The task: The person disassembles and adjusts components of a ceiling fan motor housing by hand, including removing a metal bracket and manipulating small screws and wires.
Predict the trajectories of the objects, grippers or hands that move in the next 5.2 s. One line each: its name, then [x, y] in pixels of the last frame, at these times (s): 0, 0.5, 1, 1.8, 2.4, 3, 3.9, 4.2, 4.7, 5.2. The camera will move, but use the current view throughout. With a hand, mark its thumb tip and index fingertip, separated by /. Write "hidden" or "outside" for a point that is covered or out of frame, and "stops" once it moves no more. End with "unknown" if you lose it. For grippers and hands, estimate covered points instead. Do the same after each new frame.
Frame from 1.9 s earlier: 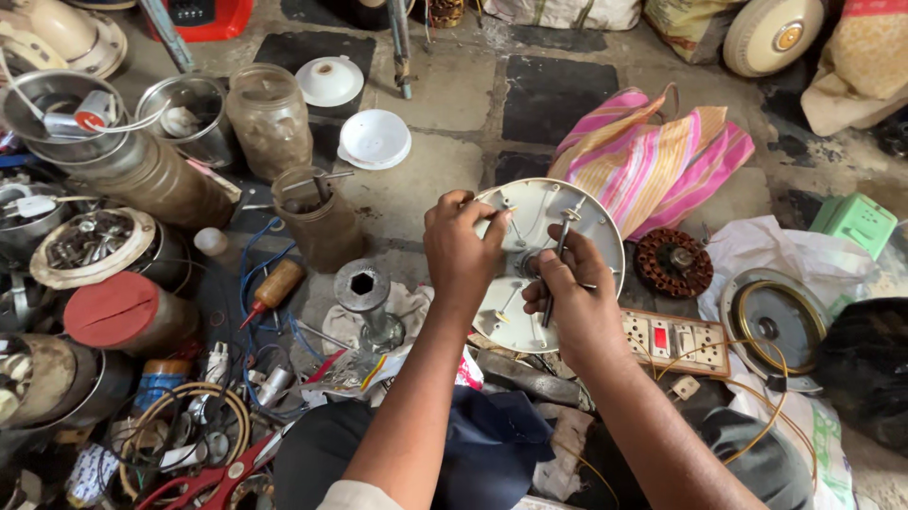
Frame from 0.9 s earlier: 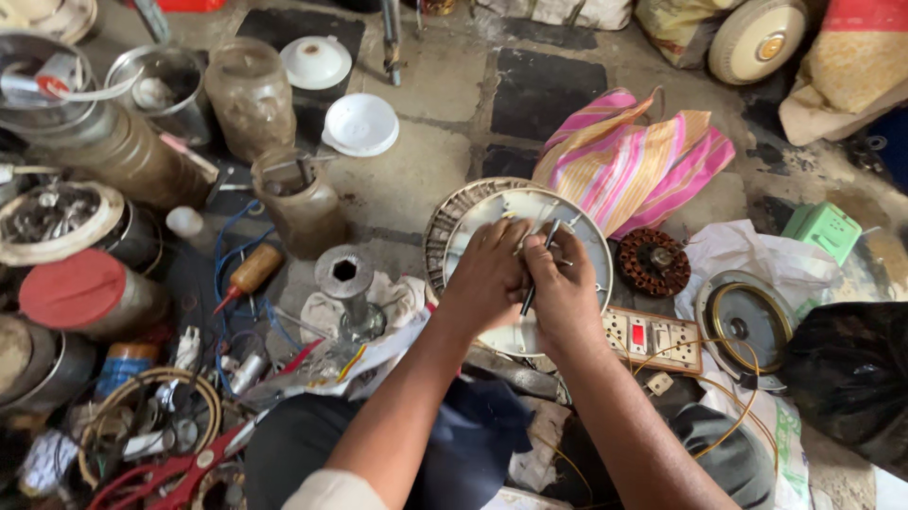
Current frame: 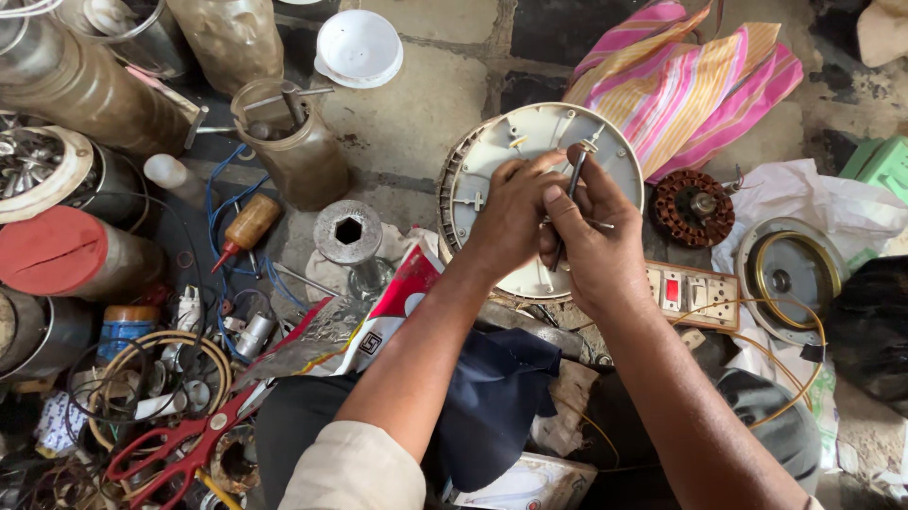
round cream plastic fan housing: [546, 200] [549, 197] [556, 195] [539, 183] [545, 192] [533, 177] [534, 172] [537, 171] stops
metal T-handle wrench: [567, 203] [572, 210] [576, 233] [569, 214] [559, 196] [571, 226] [562, 236] [564, 235] [563, 239] [562, 242]
left hand: [565, 203]/[577, 180] [556, 224]/[573, 187] [583, 227]/[605, 187] [567, 195]/[580, 163] [565, 204]/[575, 161] [571, 203]/[572, 147] [565, 193]/[581, 147] [563, 193]/[584, 150] [567, 197]/[591, 153] [575, 201]/[591, 154]
right hand: [552, 193]/[574, 145] [555, 205]/[561, 161] [551, 253]/[528, 193] [659, 238]/[604, 215] [639, 206]/[599, 196] [621, 213]/[600, 203] [624, 197]/[586, 206] [621, 197]/[588, 208] [622, 199]/[588, 213] [614, 198]/[587, 213]

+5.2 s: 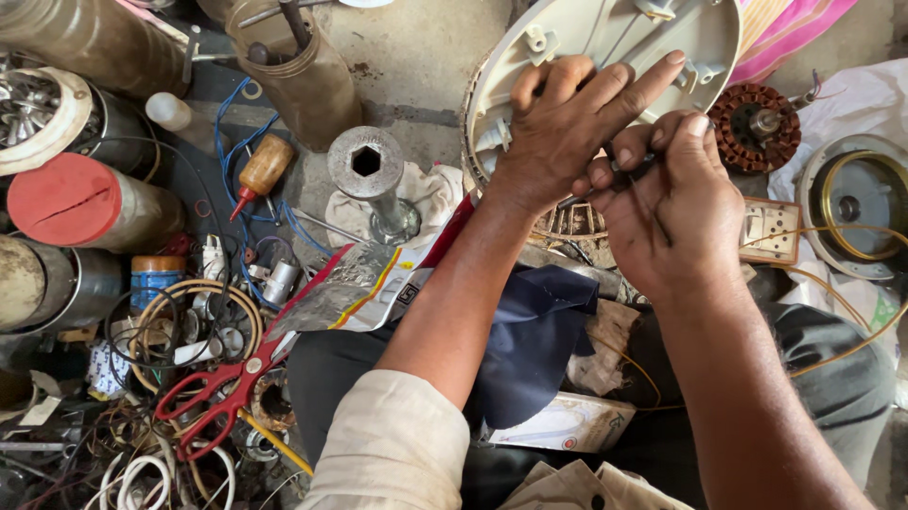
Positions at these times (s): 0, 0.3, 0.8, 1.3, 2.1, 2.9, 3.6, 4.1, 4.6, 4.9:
round cream plastic fan housing: [606, 85] [609, 85] [613, 89] [629, 77] [615, 126] [604, 91] [588, 75] [594, 79] [596, 100] [610, 100]
metal T-handle wrench: [627, 174] [628, 179] [629, 181] [640, 158] [633, 161] [634, 160] [620, 163] [624, 169] [617, 171] [626, 176]
left hand: [644, 124]/[675, 58] [636, 133]/[677, 60] [638, 132]/[680, 66] [661, 146]/[703, 61] [657, 133]/[639, 72] [659, 113]/[661, 35] [663, 116]/[648, 36] [651, 126]/[649, 41] [645, 136]/[653, 59] [640, 144]/[657, 58]
right hand: [699, 116]/[663, 136] [687, 116]/[653, 136] [665, 116]/[634, 145] [634, 124]/[615, 146] [735, 198]/[658, 159] [677, 148]/[661, 144] [669, 118]/[626, 145] [652, 124]/[615, 156] [606, 150]/[590, 178] [598, 167]/[601, 189]

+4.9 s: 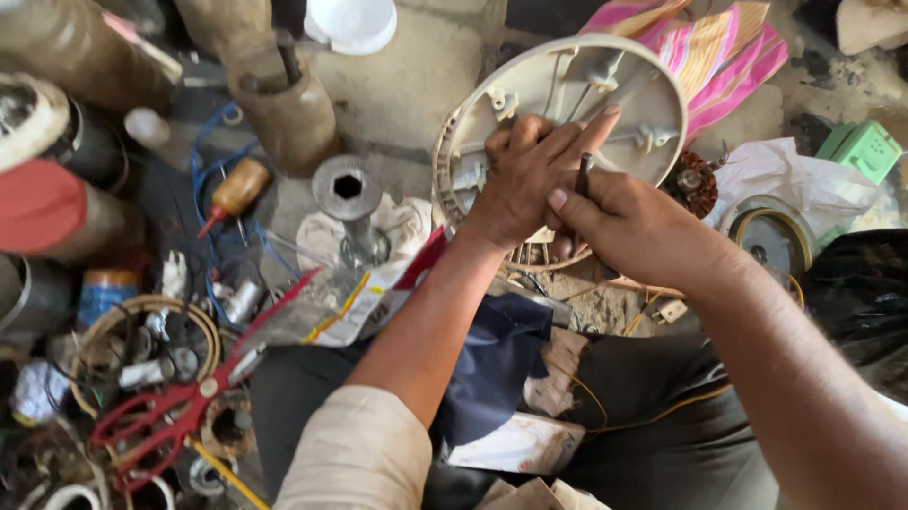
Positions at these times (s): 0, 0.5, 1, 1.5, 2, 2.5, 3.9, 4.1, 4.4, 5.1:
round cream plastic fan housing: [567, 142] [557, 140] [557, 148] [542, 123] [539, 118] [549, 126] [588, 165] [558, 155] [540, 147] [542, 131]
metal T-handle wrench: [580, 210] [549, 150] [580, 175] [575, 179] [571, 187] [575, 200] [567, 167] [559, 156] [557, 181] [556, 174]
left hand: [592, 182]/[607, 110] [586, 135]/[539, 76] [604, 140]/[571, 91] [580, 137]/[570, 71] [587, 143]/[568, 70] [588, 145]/[576, 82] [608, 171]/[576, 114] [534, 153]/[559, 113] [516, 133]/[549, 90] [566, 140]/[532, 103]
right hand: [556, 200]/[558, 220] [651, 244]/[575, 182] [619, 164]/[601, 141] [600, 151]/[584, 151] [598, 152]/[562, 154] [575, 169]/[558, 173] [639, 155]/[587, 124] [616, 156]/[585, 146] [577, 156]/[573, 141] [581, 145]/[570, 135]

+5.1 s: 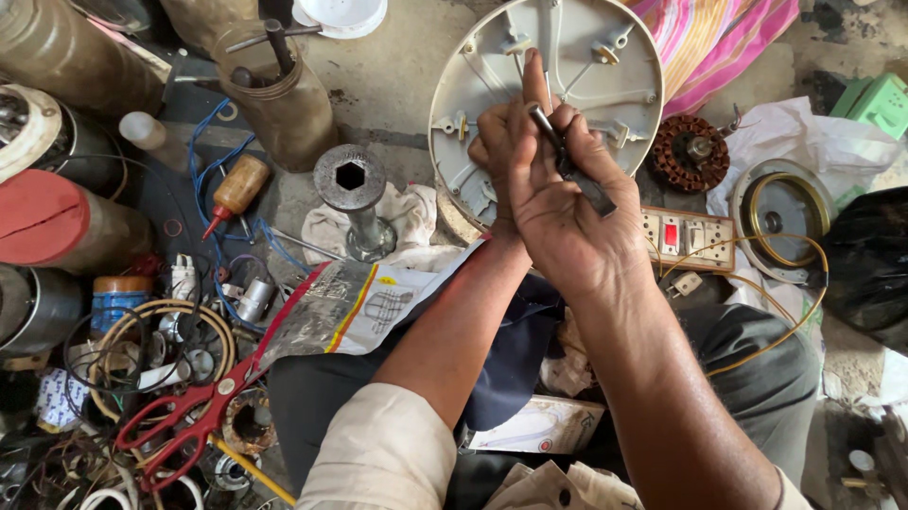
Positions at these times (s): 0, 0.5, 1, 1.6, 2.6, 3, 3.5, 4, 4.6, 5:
round cream plastic fan housing: [546, 116] [545, 105] [544, 114] [529, 128] [528, 119] [549, 132] [537, 128] [540, 125] [553, 123] [565, 149]
metal T-handle wrench: [565, 159] [566, 158] [574, 183] [571, 189] [600, 168] [586, 170] [591, 176] [584, 167] [582, 178] [587, 183]
left hand: [571, 124]/[534, 88] [591, 110]/[549, 46] [588, 136]/[572, 65] [578, 140]/[561, 77] [555, 126]/[523, 66] [578, 136]/[570, 73] [569, 133]/[560, 100] [560, 142]/[563, 71] [581, 116]/[568, 62] [579, 172]/[585, 87]
right hand: [588, 127]/[576, 118] [581, 131]/[577, 123] [566, 167]/[578, 163] [537, 199]/[546, 188] [641, 130]/[585, 167] [617, 141]/[567, 178] [639, 136]/[581, 169] [618, 133]/[572, 161] [626, 133]/[573, 166] [600, 136]/[576, 189]

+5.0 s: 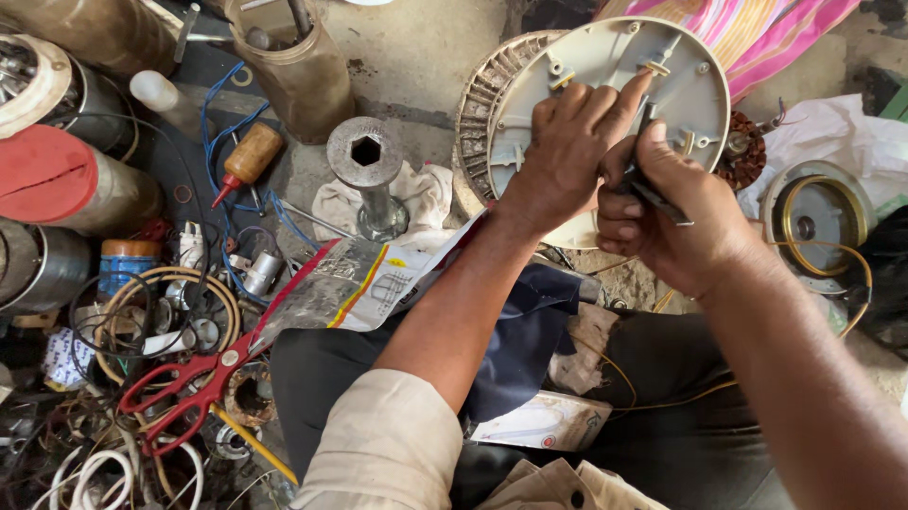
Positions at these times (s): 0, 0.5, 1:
round cream plastic fan housing: [609, 133] [609, 150] [557, 152]
metal T-handle wrench: [633, 173] [624, 167] [596, 119]
left hand: [619, 159]/[641, 67] [641, 176]/[642, 88] [592, 138]/[573, 85]
right hand: [653, 123]/[619, 178] [605, 130]/[633, 189] [603, 134]/[642, 67]

